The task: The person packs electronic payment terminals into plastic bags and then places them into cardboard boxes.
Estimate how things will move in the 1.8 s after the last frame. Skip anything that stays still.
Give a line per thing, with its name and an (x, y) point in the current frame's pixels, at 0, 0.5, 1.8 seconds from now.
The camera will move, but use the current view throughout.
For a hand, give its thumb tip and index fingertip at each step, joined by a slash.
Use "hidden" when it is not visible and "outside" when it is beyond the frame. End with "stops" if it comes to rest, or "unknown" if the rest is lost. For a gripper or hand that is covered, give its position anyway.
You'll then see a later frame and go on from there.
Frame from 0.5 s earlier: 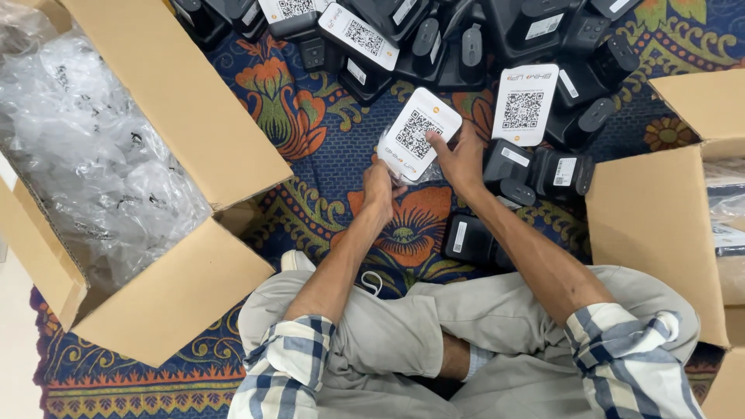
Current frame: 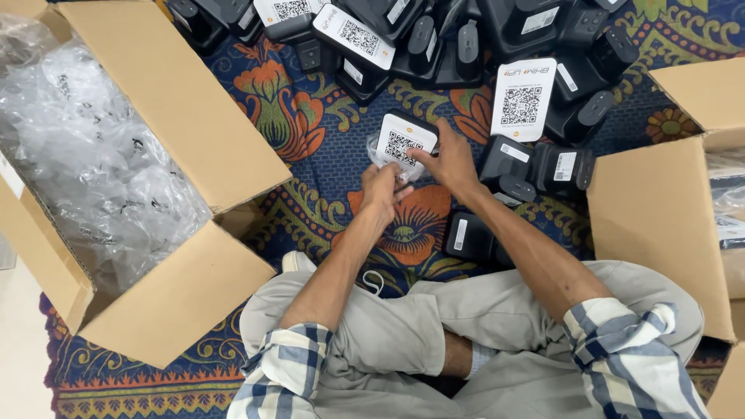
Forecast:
clear plastic bag: (392, 164) (403, 167) (401, 123)
left hand: (396, 166)/(398, 160) (372, 148)/(370, 136) (347, 106)/(348, 106)
right hand: (406, 152)/(431, 132) (430, 162)/(434, 151) (447, 90)/(450, 87)

